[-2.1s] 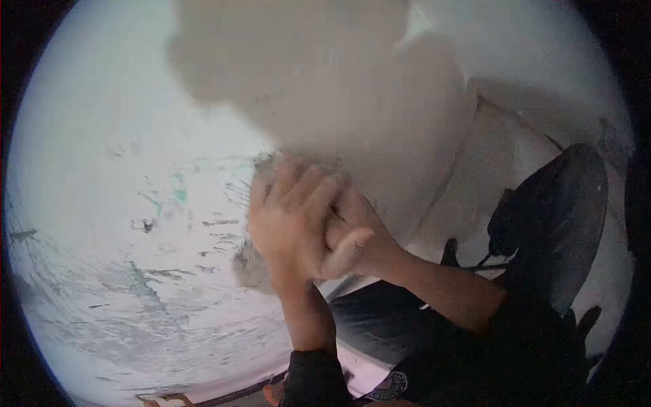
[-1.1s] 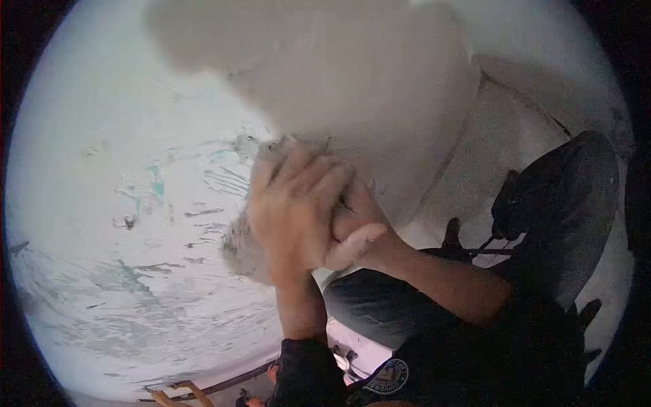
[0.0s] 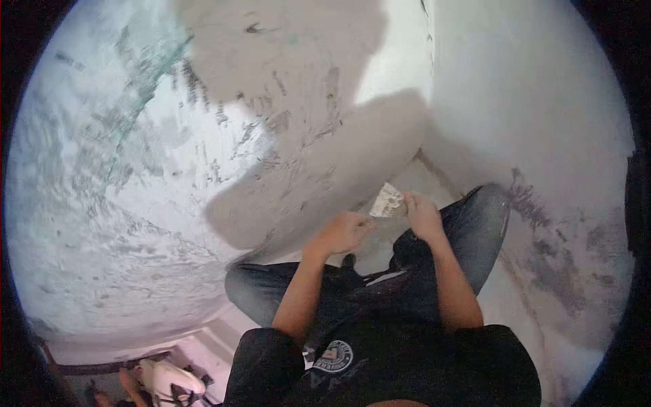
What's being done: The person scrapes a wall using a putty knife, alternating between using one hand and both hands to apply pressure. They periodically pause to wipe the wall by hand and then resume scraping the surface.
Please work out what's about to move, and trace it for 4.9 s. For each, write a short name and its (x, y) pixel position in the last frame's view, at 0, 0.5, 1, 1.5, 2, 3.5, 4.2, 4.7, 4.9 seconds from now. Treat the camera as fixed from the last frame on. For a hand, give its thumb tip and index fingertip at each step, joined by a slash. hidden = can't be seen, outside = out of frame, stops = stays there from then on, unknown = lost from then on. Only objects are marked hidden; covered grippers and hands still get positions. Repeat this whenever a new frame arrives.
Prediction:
putty knife: (395, 203) (337, 224) (210, 79) (222, 76) (237, 81) (232, 77) (233, 77) (236, 86) (301, 202)
left hand: (366, 220)/(363, 212) (324, 218)/(328, 210) (255, 164)/(234, 83) (285, 131)/(249, 82) (305, 132)/(263, 90) (291, 104)/(254, 65) (284, 107)/(254, 67) (306, 151)/(279, 102) (255, 224)/(221, 175)
right hand: (401, 193)/(403, 196) (332, 239)/(339, 211) (236, 127)/(239, 92) (231, 117)/(247, 94) (239, 113)/(254, 99) (239, 118)/(259, 104) (243, 119)/(264, 105) (247, 159)/(264, 115) (292, 225)/(308, 191)

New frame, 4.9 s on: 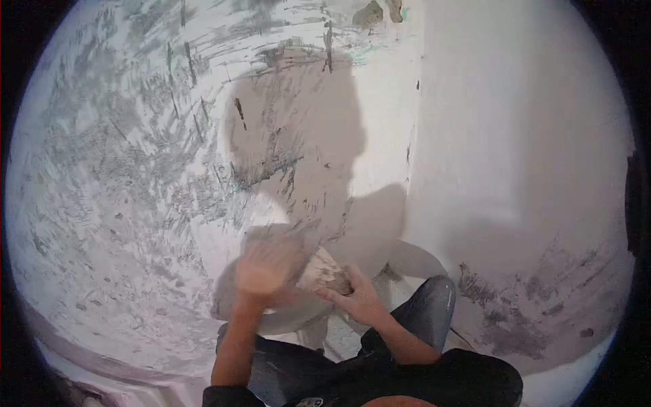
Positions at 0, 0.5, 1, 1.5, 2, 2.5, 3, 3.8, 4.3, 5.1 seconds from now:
putty knife: (330, 278) (339, 257) (349, 234) (328, 204) (330, 197) (331, 196) (330, 202) (391, 263) (407, 258) (408, 257)
left hand: (312, 281)/(299, 247) (360, 375)/(355, 341) (311, 328)/(301, 308) (332, 235)/(358, 215) (344, 238)/(361, 210) (351, 242)/(363, 212) (362, 239)/(363, 210) (332, 240)/(309, 223) (356, 284)/(347, 267) (373, 315)/(372, 317)
right hand: (325, 290)/(332, 273) (328, 351)/(328, 332) (358, 233)/(344, 241) (337, 207)/(325, 201) (336, 211)/(328, 207) (339, 213)/(335, 205) (338, 213)/(330, 210) (399, 258)/(394, 270) (410, 260)/(407, 267) (409, 260)/(407, 267)

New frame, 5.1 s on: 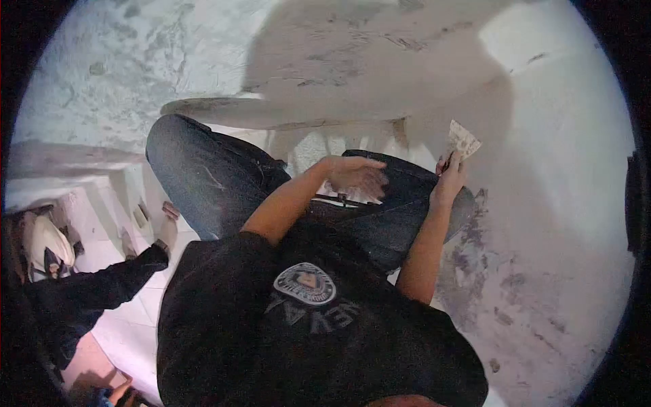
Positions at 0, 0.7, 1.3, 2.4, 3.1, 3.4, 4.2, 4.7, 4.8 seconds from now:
putty knife: (459, 148) (450, 141) (440, 138) (409, 120) (387, 71) (391, 74) (381, 75) (384, 65) (382, 76)
left hand: (369, 172)/(363, 171) (362, 161)/(352, 156) (323, 146)/(312, 131) (352, 149)/(346, 132) (373, 115)/(413, 109) (381, 123)/(418, 113) (372, 127)/(404, 115) (387, 119)/(408, 109) (384, 124)/(405, 112)
right hand: (458, 152)/(449, 156) (452, 144)/(443, 149) (440, 141)/(432, 148) (410, 128)/(402, 132) (386, 87)/(383, 79) (391, 90)/(392, 83) (381, 91)/(379, 83) stops

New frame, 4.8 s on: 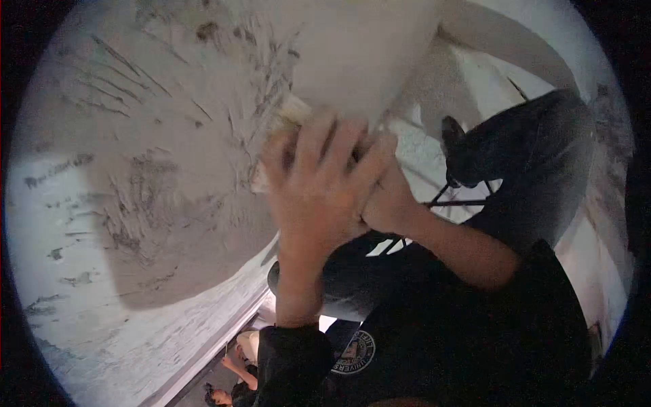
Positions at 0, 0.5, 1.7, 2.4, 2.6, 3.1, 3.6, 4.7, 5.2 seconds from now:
putty knife: (298, 153) (310, 163) (319, 181) (308, 208) (328, 180) (322, 186) (310, 181) (311, 317) (274, 172)
left hand: (377, 182)/(380, 141) (385, 189)/(386, 146) (377, 170)/(373, 162) (331, 184)/(321, 185) (377, 169)/(369, 170) (393, 180)/(394, 173) (398, 192)/(387, 171) (305, 338)/(276, 308) (322, 233)/(363, 217)
right hand: (315, 182)/(312, 145) (326, 180)/(320, 151) (340, 213)/(345, 196) (348, 221)/(353, 205) (354, 209)/(358, 194) (350, 218)/(353, 194) (341, 207)/(343, 193) (324, 305)/(315, 293) (300, 183)/(288, 143)

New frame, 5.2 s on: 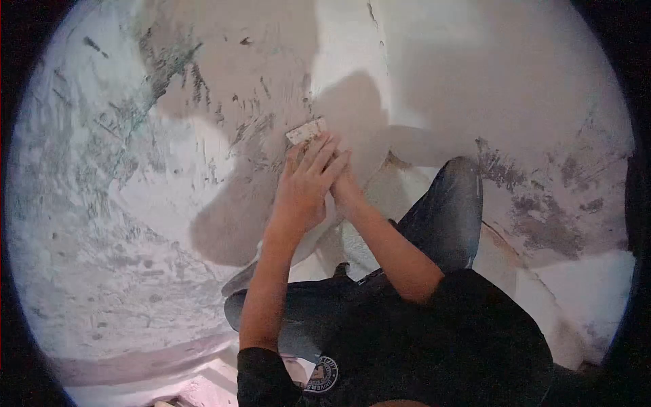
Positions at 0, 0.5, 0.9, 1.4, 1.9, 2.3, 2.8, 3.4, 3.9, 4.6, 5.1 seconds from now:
putty knife: (311, 142) (308, 136) (306, 140) (307, 142) (311, 134) (311, 138) (313, 132) (317, 124) (318, 126) (330, 123) (329, 125)
left hand: (317, 185)/(344, 152) (319, 176)/(335, 149) (328, 179)/(338, 149) (332, 179)/(340, 147) (336, 179)/(347, 143) (339, 179)/(349, 142) (342, 168)/(352, 133) (350, 169)/(357, 135) (355, 173)/(363, 136) (363, 168)/(373, 139) (365, 171)/(373, 140)
right hand: (319, 150)/(311, 146) (316, 145)/(307, 143) (319, 145)/(305, 147) (320, 144)/(307, 144) (323, 142)/(311, 143) (324, 137)/(312, 139) (321, 131)/(312, 131) (326, 135)/(317, 134) (320, 152)/(317, 142) (337, 144)/(329, 141) (332, 153)/(328, 139)

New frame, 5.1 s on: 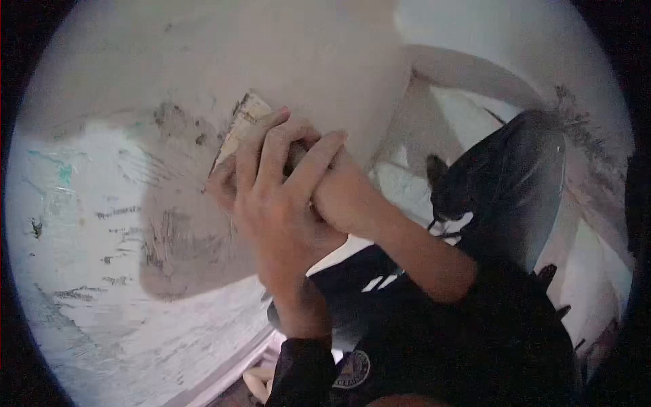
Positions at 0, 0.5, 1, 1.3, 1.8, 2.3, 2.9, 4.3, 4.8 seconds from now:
putty knife: (256, 146) (248, 166) (245, 173) (257, 162) (287, 168) (436, 129) (429, 119) (225, 169) (218, 174)
left hand: (342, 205)/(339, 152) (336, 217)/(327, 160) (327, 217)/(322, 151) (336, 221)/(333, 150) (343, 232)/(362, 168) (362, 170)/(347, 120) (324, 247)/(328, 231) (329, 224)/(287, 188) (306, 188)/(272, 162)
right hand: (281, 187)/(274, 153) (271, 208)/(260, 174) (265, 203)/(253, 173) (270, 195)/(254, 162) (299, 197)/(300, 177) (441, 133)/(432, 150) (430, 118)/(427, 133) (262, 209)/(263, 164) (251, 198)/(255, 165)

